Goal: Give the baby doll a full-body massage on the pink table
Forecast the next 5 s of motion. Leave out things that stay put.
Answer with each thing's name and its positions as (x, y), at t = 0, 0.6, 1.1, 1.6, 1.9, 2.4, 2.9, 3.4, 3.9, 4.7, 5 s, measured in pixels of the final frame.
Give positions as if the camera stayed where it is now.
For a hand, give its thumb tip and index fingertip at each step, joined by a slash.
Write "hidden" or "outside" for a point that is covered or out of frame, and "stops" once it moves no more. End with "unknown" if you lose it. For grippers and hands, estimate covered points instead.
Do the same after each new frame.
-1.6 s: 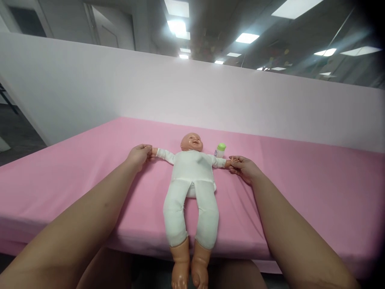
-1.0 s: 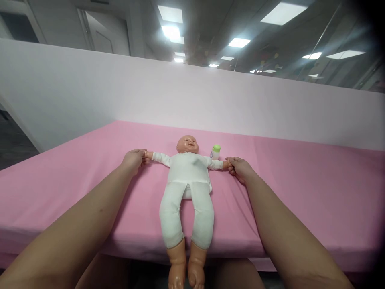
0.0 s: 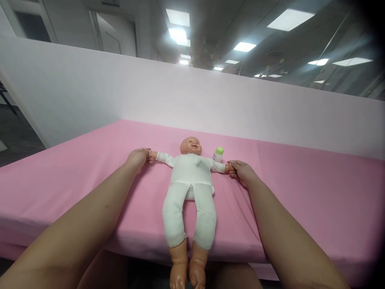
left hand: (151, 154)/(151, 150) (154, 154)/(153, 150) (153, 152)/(153, 152) (153, 156)/(151, 149) (155, 155)/(153, 153) (152, 155)/(153, 153) (157, 156)/(154, 153) (153, 155)/(154, 153) (155, 158)/(155, 153) (157, 156)/(153, 151) (164, 157)/(160, 154)
right hand: (229, 162)/(228, 163) (227, 166)/(228, 164) (229, 162)/(228, 165) (228, 167)/(228, 163) (227, 167)/(228, 164) (230, 164)/(230, 165) (227, 166)/(230, 164) (230, 162)/(230, 162) (226, 167)/(228, 163) (233, 158)/(231, 159) (219, 162)/(220, 161)

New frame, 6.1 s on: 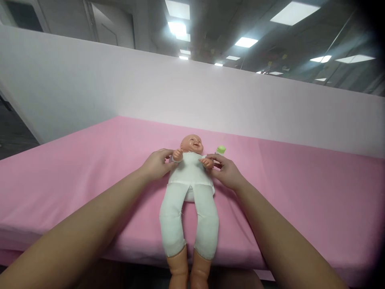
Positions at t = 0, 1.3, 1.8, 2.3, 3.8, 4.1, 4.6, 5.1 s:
left hand: (178, 162)/(179, 157) (175, 171)/(188, 162) (162, 148)/(159, 147) (169, 152)/(166, 146) (163, 145)/(161, 148) (180, 167)/(185, 160) (178, 157)/(177, 153) unknown
right hand: (208, 168)/(205, 159) (212, 178)/(199, 168) (226, 156)/(226, 151) (223, 155)/(226, 148) (226, 157)/(227, 152) (208, 173)/(202, 165) (215, 162)/(215, 156) (223, 157)/(226, 152)

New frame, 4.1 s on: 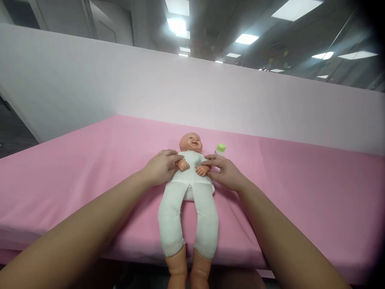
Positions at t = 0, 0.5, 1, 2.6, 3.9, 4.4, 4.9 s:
left hand: (179, 166)/(184, 158) (176, 156)/(176, 152) unknown
right hand: (207, 172)/(202, 164) (214, 161)/(214, 155) (223, 155)/(225, 150) (228, 161)/(233, 157) (223, 155)/(224, 155) (225, 157)/(225, 158) (205, 172)/(198, 164)

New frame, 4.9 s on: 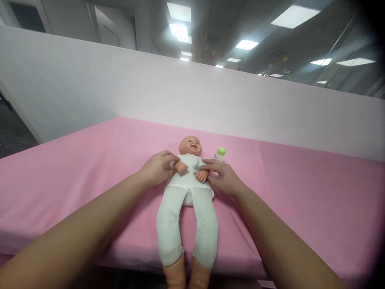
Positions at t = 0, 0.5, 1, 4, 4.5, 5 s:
left hand: (176, 169)/(181, 163) (169, 155)/(167, 152) (159, 153)/(157, 152) unknown
right hand: (205, 176)/(198, 168) (219, 159)/(219, 154) (224, 163)/(225, 160) unknown

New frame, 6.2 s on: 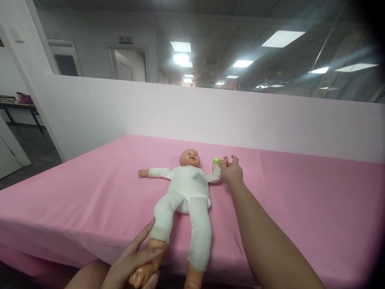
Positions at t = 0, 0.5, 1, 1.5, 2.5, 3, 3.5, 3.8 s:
left hand: (153, 270)/(159, 252) (180, 194)/(180, 184) (165, 228)/(168, 215) (154, 262)/(157, 245) (179, 195)/(182, 187) (161, 255)/(165, 239) (156, 267)/(161, 251) (158, 231)/(164, 218)
right hand: (223, 163)/(231, 157) (194, 180)/(190, 174) (221, 160)/(225, 153) (228, 178)/(235, 175) (190, 180)/(190, 181) (229, 163)/(235, 158) (229, 170)/(232, 168) (212, 163)/(215, 158)

